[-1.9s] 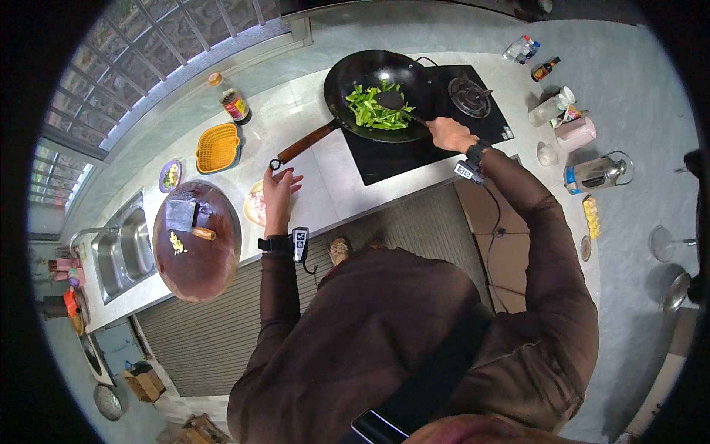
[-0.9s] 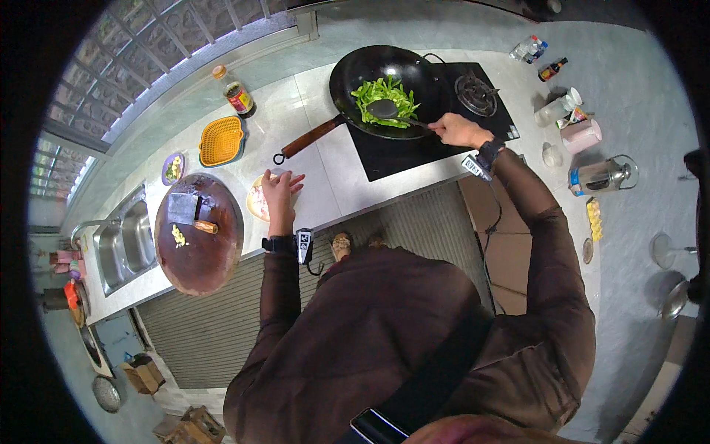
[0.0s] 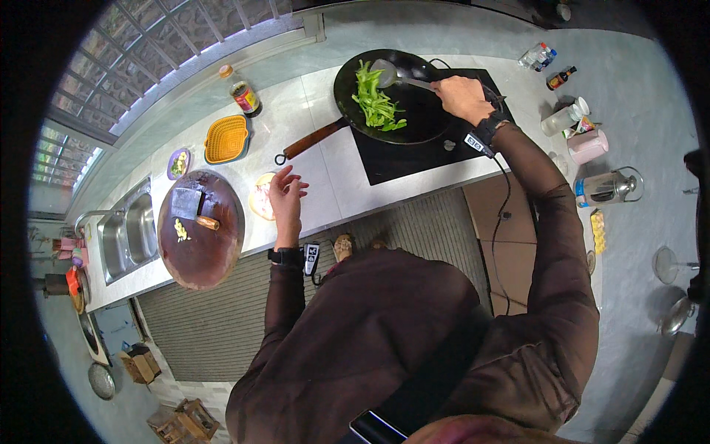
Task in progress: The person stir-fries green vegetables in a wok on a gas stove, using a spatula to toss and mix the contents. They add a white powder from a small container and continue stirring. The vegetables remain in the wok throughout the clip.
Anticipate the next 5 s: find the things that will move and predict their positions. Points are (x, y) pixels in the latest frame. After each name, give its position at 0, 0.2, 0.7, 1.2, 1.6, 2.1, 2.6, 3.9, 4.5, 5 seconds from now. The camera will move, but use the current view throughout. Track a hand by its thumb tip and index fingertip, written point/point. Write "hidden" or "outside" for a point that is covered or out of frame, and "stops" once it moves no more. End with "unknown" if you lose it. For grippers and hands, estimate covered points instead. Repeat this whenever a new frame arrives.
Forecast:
metal spatula: (404, 80) (394, 94) (418, 125) (408, 126) (418, 122) (417, 115) (416, 90) (444, 115) (399, 85) (403, 125)
sliced green vegetables: (376, 102) (376, 105) (387, 112) (389, 111) (389, 111) (387, 109) (393, 103) (394, 110) (382, 108) (384, 109)
left hand: (297, 181)/(289, 167) (289, 174)/(272, 165) (308, 151)/(295, 132) (308, 149)/(302, 142) stops
right hand: (445, 98)/(442, 94) (424, 114)/(423, 114) (454, 132)/(447, 130) (451, 139)/(442, 136) (460, 123)/(453, 122) (443, 110)/(438, 112) (432, 99)/(430, 102) (471, 101)/(470, 100) (431, 104)/(429, 103) (442, 142)/(431, 137)

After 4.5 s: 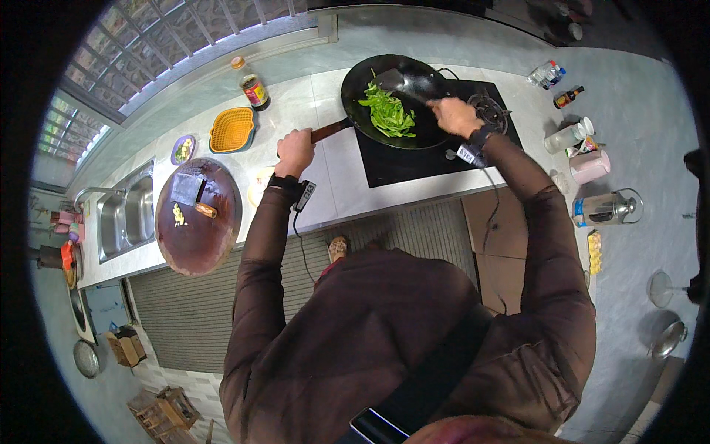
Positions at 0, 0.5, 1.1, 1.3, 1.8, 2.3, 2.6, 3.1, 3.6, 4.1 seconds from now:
metal spatula: (406, 91) (407, 130) (423, 126) (421, 124) (410, 125) (417, 135) (403, 101) (402, 130) (415, 121) (418, 135)
sliced green vegetables: (387, 112) (389, 113) (387, 114) (388, 115) (391, 116) (391, 115) (394, 118) stops
right hand: (436, 112)/(434, 110) (444, 150)/(434, 144) (451, 147)/(444, 140) (448, 142)/(441, 135) (442, 148)/(434, 141) (455, 151)/(445, 146) (435, 121)/(427, 114) (439, 154)/(427, 149) (441, 141)/(434, 136) (449, 156)/(440, 149)

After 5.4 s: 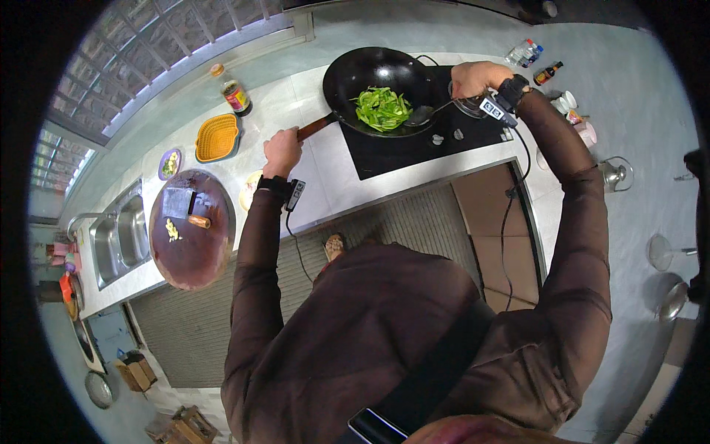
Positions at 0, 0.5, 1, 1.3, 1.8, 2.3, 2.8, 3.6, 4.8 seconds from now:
metal spatula: (433, 111) (398, 86) (399, 112) (392, 81) (394, 111) (399, 101) (398, 120) (390, 109) (405, 88)
sliced green vegetables: (382, 109) (368, 99) (366, 99) (373, 92) (378, 100) (377, 101) (379, 102) (380, 105) (373, 99)
right hand: (459, 99)/(460, 98) (439, 100)/(437, 97) (427, 108)/(422, 112) (419, 86)/(411, 88) (426, 127)/(421, 123) (424, 122)/(424, 121) (433, 131)/(425, 131) (420, 128)/(412, 121) (434, 99)/(429, 96)

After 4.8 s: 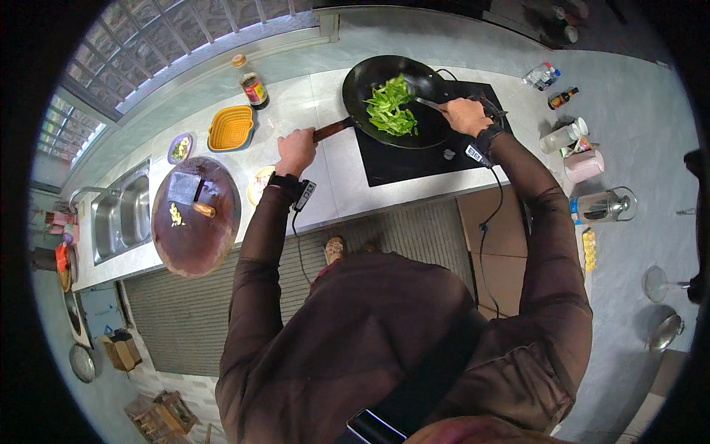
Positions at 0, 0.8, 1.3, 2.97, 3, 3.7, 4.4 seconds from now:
metal spatula: (423, 100) (401, 133) (416, 132) (422, 129) (425, 128) (418, 95) (411, 131)
right hand: (451, 115)/(446, 111) (434, 150)/(423, 146) (451, 143)/(443, 141) (453, 141)/(445, 138) (457, 134)/(450, 132) (437, 101)/(428, 103) (445, 142)/(442, 140)

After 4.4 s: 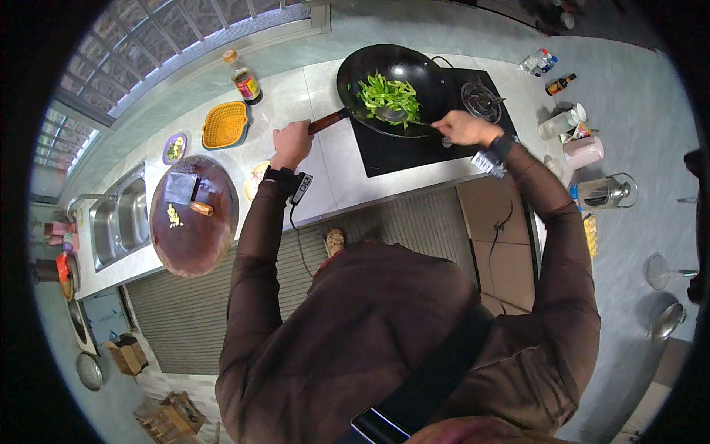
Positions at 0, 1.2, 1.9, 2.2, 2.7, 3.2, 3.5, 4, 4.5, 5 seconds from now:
metal spatula: (408, 120) (399, 114) (415, 121) (401, 114) (402, 105) (405, 116) (444, 120) (408, 72) (404, 115) (414, 124)
right hand: (443, 129)/(439, 128) (428, 133)/(422, 126) (448, 120)/(441, 120) (427, 115)/(417, 118) (410, 115)/(409, 113) (437, 134)/(433, 130) (470, 106)/(481, 106) (451, 93)/(446, 89) (434, 135)/(427, 130) (448, 137)/(440, 134)

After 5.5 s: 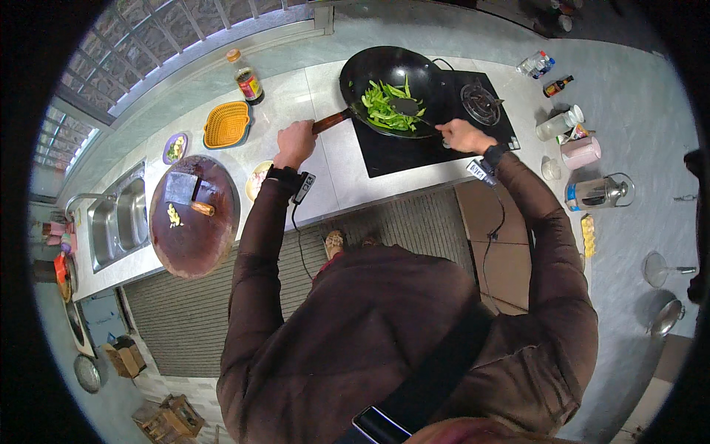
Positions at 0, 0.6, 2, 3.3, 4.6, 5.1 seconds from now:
metal spatula: (418, 115) (402, 111) (417, 110) (423, 89) (418, 117) (408, 111)
right hand: (444, 138)/(436, 132) (418, 118)/(408, 112) (437, 107)/(434, 113) (450, 104)/(449, 101) (448, 129)/(440, 125) (429, 134)/(423, 128)

